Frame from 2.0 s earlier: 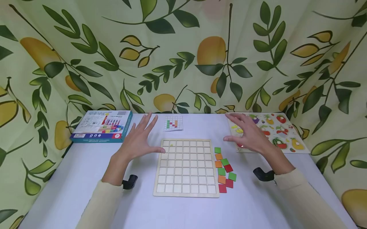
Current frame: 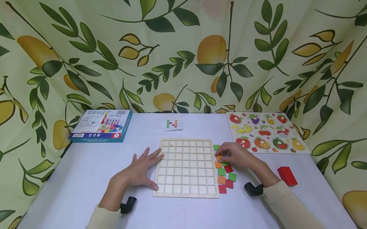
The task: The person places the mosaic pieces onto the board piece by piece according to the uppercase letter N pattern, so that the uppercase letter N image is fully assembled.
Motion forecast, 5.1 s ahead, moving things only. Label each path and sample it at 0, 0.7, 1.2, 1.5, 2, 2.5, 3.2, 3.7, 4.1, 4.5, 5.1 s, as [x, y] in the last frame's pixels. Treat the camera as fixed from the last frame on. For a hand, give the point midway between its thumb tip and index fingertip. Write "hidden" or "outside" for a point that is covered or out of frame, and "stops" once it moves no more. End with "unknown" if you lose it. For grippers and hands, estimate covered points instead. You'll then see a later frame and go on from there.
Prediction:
orange square mosaic tile: [219, 158] [220, 157] [219, 154] [215, 152] [203, 153] [196, 155] stops
right hand: [219, 160] [219, 160] [218, 157] [214, 156] [204, 155] [196, 157] [194, 159] [194, 159] [194, 159] [194, 159] [199, 153]

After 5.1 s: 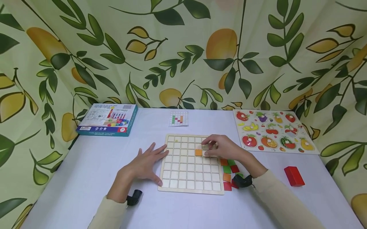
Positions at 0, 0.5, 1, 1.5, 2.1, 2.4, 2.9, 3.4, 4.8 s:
orange square mosaic tile: [224, 162] [224, 162] [224, 162] [224, 162] [224, 162] [224, 162] [224, 163] [225, 163] [218, 157]
right hand: [205, 151] [218, 150] [224, 156] [225, 160] [224, 163] [224, 164] [224, 165] [224, 167] [218, 159]

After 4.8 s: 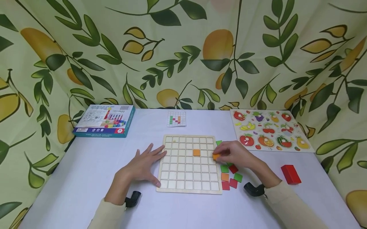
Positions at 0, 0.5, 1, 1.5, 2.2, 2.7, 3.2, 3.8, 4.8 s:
orange square mosaic tile: [216, 156] [201, 158] [197, 160] stops
right hand: [216, 159] [202, 161] [198, 163] [198, 164] [197, 164] [197, 164] [198, 164] [208, 160] [227, 179]

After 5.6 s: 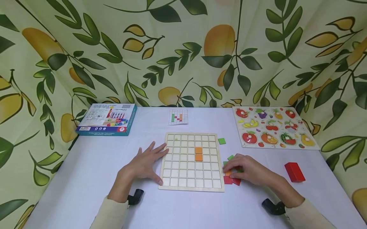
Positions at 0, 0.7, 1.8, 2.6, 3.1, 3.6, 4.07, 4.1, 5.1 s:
orange square mosaic tile: [228, 173] [232, 169] [229, 161] [215, 162] [208, 163] [203, 166] [201, 166] stops
right hand: [228, 176] [230, 174] [230, 164] [216, 165] [209, 166] [204, 170] [201, 169] stops

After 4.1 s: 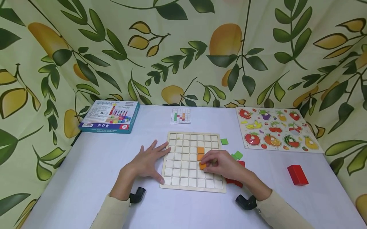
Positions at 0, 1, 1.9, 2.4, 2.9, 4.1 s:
right hand: [203, 169] [201, 169] [201, 170] [211, 160] [229, 169] [231, 182]

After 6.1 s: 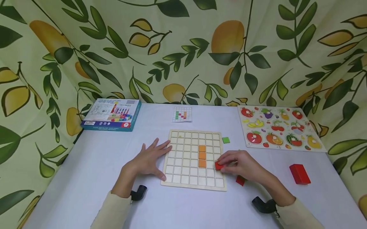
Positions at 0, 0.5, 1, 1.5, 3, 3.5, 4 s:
red square mosaic tile: [219, 166] [209, 169] [204, 171] stops
right hand: [221, 170] [211, 174] [205, 177] [203, 177] [212, 173] [234, 168] [245, 171]

